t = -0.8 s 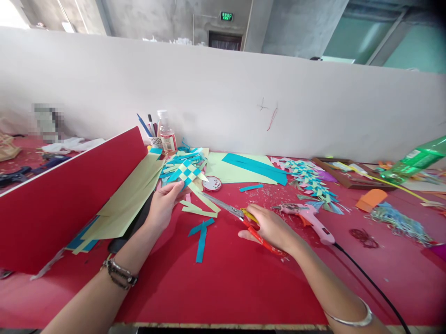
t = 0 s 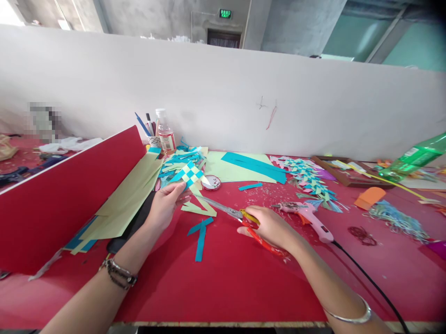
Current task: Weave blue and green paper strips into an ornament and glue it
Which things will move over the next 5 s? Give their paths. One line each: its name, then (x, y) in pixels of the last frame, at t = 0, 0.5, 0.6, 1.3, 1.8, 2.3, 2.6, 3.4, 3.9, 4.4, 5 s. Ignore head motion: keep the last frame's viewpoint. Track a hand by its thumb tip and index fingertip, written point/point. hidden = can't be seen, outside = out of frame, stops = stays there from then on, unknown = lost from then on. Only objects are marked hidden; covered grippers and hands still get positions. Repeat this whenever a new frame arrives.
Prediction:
woven blue and green paper fish: (190, 174) (190, 175) (189, 174) (184, 172) (208, 187) (222, 205) (231, 198) stops
scissors with red and yellow handles: (240, 217) (240, 218) (240, 218) (243, 214) (242, 214) (267, 239) stops
bunch of blue and green paper offcuts: (201, 223) (201, 223) (201, 223) (201, 223) (201, 223) (201, 223) (201, 223) (201, 223) (208, 218) stops
left hand: (186, 184)/(186, 187) (186, 184)/(186, 187) (184, 184)/(185, 186) (181, 182)/(182, 184) (200, 195)/(200, 202) (214, 210)/(214, 216) (205, 227)/(211, 199) (199, 219)/(195, 201) (188, 213)/(188, 211) (194, 208)/(200, 201) (192, 194)/(197, 200)
right hand: (239, 229)/(249, 225) (238, 229)/(252, 228) (238, 229)/(253, 229) (242, 222)/(254, 223) (247, 223)/(255, 224) (232, 215)/(228, 219) (241, 204)/(237, 212) (243, 204)/(238, 211) stops

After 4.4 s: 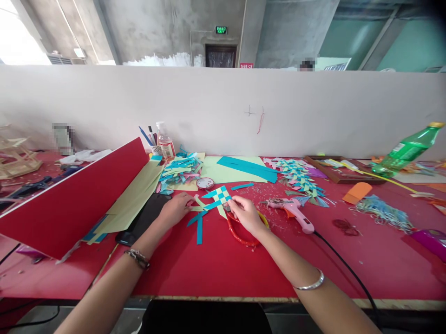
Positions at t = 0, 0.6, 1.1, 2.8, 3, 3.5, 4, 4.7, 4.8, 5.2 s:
woven blue and green paper fish: (221, 196) (221, 196) (226, 193) (217, 198) (218, 197) (211, 203) (210, 207) (188, 192) stops
left hand: (190, 207)/(195, 201) (188, 195)/(193, 200) (203, 218)/(197, 212) (182, 152)/(176, 147) (192, 163)/(193, 162) (208, 200)/(204, 214) (203, 206)/(202, 214) (179, 196)/(182, 189) (178, 195)/(180, 185) (185, 203)/(185, 196)
right hand: (229, 200)/(228, 208) (229, 200)/(228, 207) (233, 196)/(235, 207) (227, 199)/(227, 208) (227, 199)/(228, 210) (224, 203)/(225, 214) (222, 207)/(222, 214) (221, 211)/(220, 217) (220, 212)/(220, 217) (228, 192)/(220, 193)

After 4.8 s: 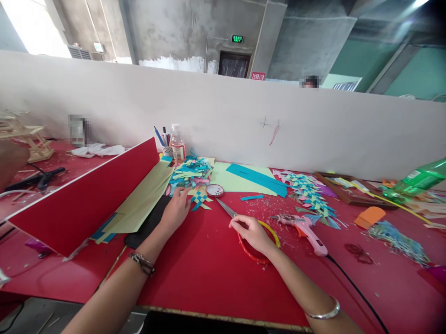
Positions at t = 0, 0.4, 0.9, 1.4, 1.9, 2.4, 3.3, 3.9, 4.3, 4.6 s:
short blue paper strip: (252, 197) (248, 198) (243, 199) (210, 149) hidden hidden hidden hidden hidden hidden
wide blue paper strip: (261, 179) (261, 179) (261, 179) (261, 179) (261, 179) (261, 179) (254, 174) (256, 154) (215, 224) (182, 235)
long narrow blue paper strip: hidden hidden hidden hidden hidden hidden hidden (254, 183) (235, 225) (230, 217)
left hand: (189, 199)/(191, 190) (195, 209)/(194, 201) (194, 208)/(194, 200) (192, 209)/(194, 202) (190, 208)/(194, 203) (192, 207)/(194, 203) (193, 206)/(195, 202) (193, 205)/(194, 192) (214, 230)/(218, 209) (180, 239)/(181, 239)
right hand: (233, 223)/(231, 228) (240, 202)/(231, 202) (242, 196)/(243, 192) (211, 151)/(211, 151) (197, 160)/(196, 158) (261, 176)/(263, 173) (264, 181)/(267, 180) (261, 167)/(261, 166) (221, 228)/(216, 226) (243, 198)/(235, 200)

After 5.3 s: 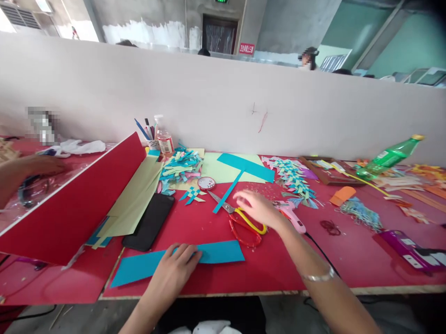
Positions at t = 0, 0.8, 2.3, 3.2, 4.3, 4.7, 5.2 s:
wide blue paper strip: (183, 260) (211, 258) (203, 254) (200, 254) (202, 269) (206, 258) (226, 243)
left hand: (194, 258)/(200, 254) (199, 269)/(206, 262) (194, 253)/(188, 254) (174, 248)/(176, 246) (174, 275)/(173, 271) (179, 257)/(174, 263) (197, 238)/(191, 244)

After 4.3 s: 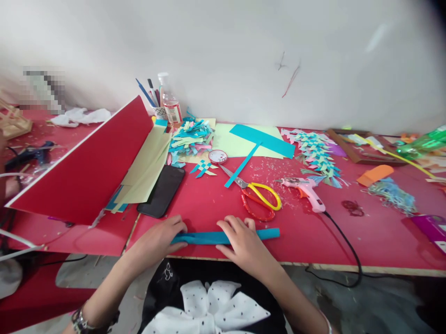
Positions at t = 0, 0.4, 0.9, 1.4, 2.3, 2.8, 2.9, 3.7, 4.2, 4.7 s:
scissors with red and yellow handles: (245, 186) (245, 186) (245, 186) (245, 186) (245, 186) (245, 186) (245, 186) (245, 186) (245, 186) (239, 172)
wide blue paper strip: (213, 238) (217, 229) (241, 217) (232, 217) (233, 219) (238, 226) (238, 226) (225, 234) (230, 230) (230, 227)
left hand: (185, 240)/(184, 237) (190, 226)/(184, 231) (208, 210)/(202, 215) (208, 210)/(197, 224) (205, 211)/(197, 228) (219, 221)/(216, 214) (224, 225)/(216, 224) (205, 230)/(200, 233) (201, 228)/(203, 227) (200, 228)/(208, 222)
right hand: (220, 242)/(218, 228) (229, 228)/(231, 230) (231, 212)/(235, 221) (223, 211)/(229, 222) (227, 216)/(232, 223) (229, 221)/(237, 228) (229, 220)/(236, 227) (234, 236)/(231, 231) (263, 210)/(264, 201) (254, 192)/(252, 189)

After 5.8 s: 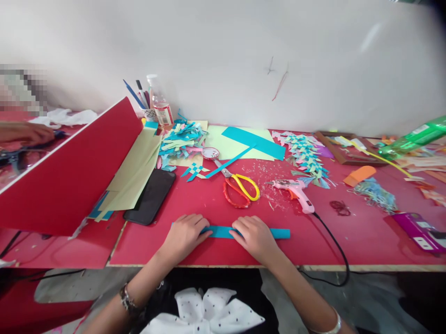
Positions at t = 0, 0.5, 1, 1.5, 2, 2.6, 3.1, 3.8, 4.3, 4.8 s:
left hand: (211, 232)/(206, 230) (208, 227)/(203, 228) (190, 225)/(196, 219) (218, 278)/(222, 236) (203, 278)/(203, 234) (226, 280)/(229, 237) (212, 275)/(216, 235) (195, 273)/(198, 234) (198, 243)/(197, 228) (217, 229)/(211, 230)
right hand: (232, 230)/(236, 232) (232, 226)/(236, 232) (231, 226)/(235, 231) (231, 226)/(235, 231) (231, 227)/(235, 231) (249, 228)/(254, 232) (273, 225)/(274, 230) (256, 261)/(256, 232) (241, 242)/(238, 228) (230, 224)/(229, 230)

